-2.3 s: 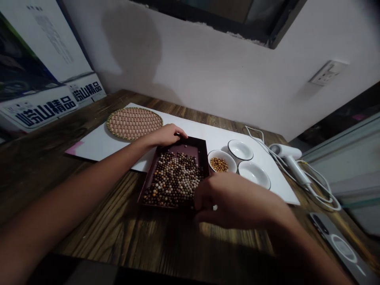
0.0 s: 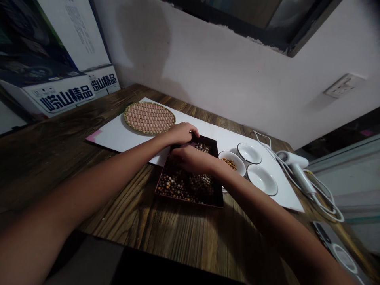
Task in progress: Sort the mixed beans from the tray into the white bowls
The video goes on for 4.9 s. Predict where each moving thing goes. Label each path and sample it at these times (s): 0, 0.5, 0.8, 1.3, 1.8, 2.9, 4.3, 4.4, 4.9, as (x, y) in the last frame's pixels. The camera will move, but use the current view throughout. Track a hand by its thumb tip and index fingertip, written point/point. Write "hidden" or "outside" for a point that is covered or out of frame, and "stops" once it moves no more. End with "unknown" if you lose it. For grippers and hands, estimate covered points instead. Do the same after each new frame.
right hand: (176, 162)/(171, 164) (176, 165)/(167, 166) (171, 167)/(166, 170) (180, 163)/(176, 164) (184, 168)/(180, 171) (191, 171)/(190, 173) (187, 166)/(184, 169) stops

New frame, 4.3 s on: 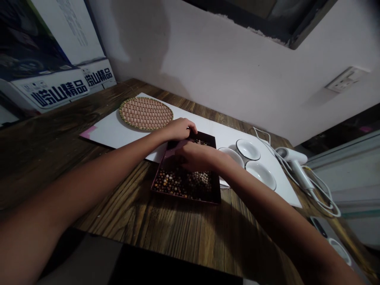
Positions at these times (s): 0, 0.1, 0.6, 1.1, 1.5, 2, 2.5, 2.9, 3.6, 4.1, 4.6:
right hand: (185, 163)/(181, 166) (184, 163)/(182, 166) (183, 165)/(182, 169) (187, 163)/(187, 165) (227, 164)/(228, 167) (177, 174)/(178, 178) (176, 173)/(177, 175) (171, 178)/(168, 179) (170, 178)/(170, 183) (167, 180)/(167, 183) (168, 182)/(167, 186)

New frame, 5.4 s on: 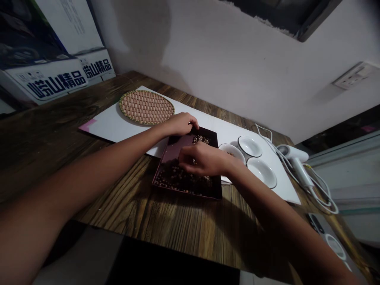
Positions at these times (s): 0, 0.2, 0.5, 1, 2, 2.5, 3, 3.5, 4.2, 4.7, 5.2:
right hand: (184, 167)/(184, 167) (181, 174)/(178, 177) (177, 177)/(176, 177) (180, 174)/(180, 177) (182, 156)/(179, 158) (178, 159)/(173, 163) (178, 158)/(176, 161) (176, 163)/(174, 168) (188, 158)/(185, 156) (242, 159)/(239, 160) (245, 156)/(236, 156)

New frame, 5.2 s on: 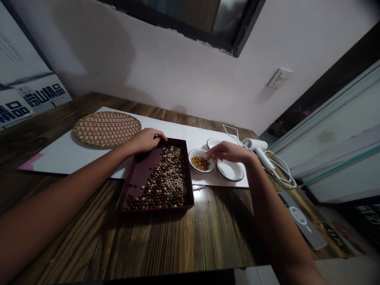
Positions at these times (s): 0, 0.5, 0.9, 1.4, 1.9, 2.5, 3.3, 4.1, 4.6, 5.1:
right hand: (212, 157)/(205, 158) (179, 169)/(173, 170) (155, 181)/(152, 187) (151, 184)/(152, 185) (147, 180)/(140, 183) (142, 189)/(138, 195) (149, 176)/(146, 181) (180, 149)/(176, 152) (175, 153)/(174, 155) (170, 149)/(173, 154)

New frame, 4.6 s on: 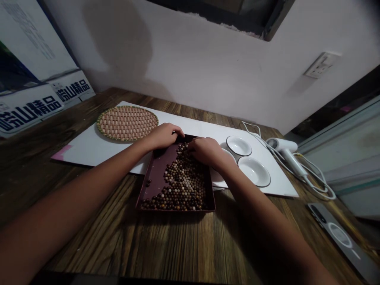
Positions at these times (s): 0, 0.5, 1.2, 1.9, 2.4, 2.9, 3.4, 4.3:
right hand: (193, 150)/(191, 153) (189, 146)/(192, 152) (190, 159)/(187, 164) (224, 156)/(220, 156) (203, 150)/(200, 153) (199, 150)/(198, 154) (212, 147)/(207, 149) (197, 154)/(195, 156)

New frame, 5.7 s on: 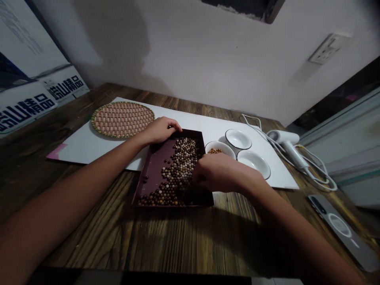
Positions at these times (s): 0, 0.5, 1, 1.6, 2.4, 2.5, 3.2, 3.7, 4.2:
left hand: (176, 129)/(181, 131) (176, 129)/(181, 131) (176, 129)/(181, 132) (176, 130)/(181, 132) (175, 130)/(181, 132) (175, 130)/(181, 132) (176, 129)/(181, 132) (176, 128)/(180, 120) (175, 127)/(180, 119)
right hand: (203, 179)/(207, 186) (201, 190)/(199, 190) (209, 179)/(211, 186) (203, 186)/(201, 188) (198, 189)/(196, 191) (197, 189)/(196, 191) (204, 176)/(199, 171) (225, 152)/(220, 150) (205, 206)/(205, 209)

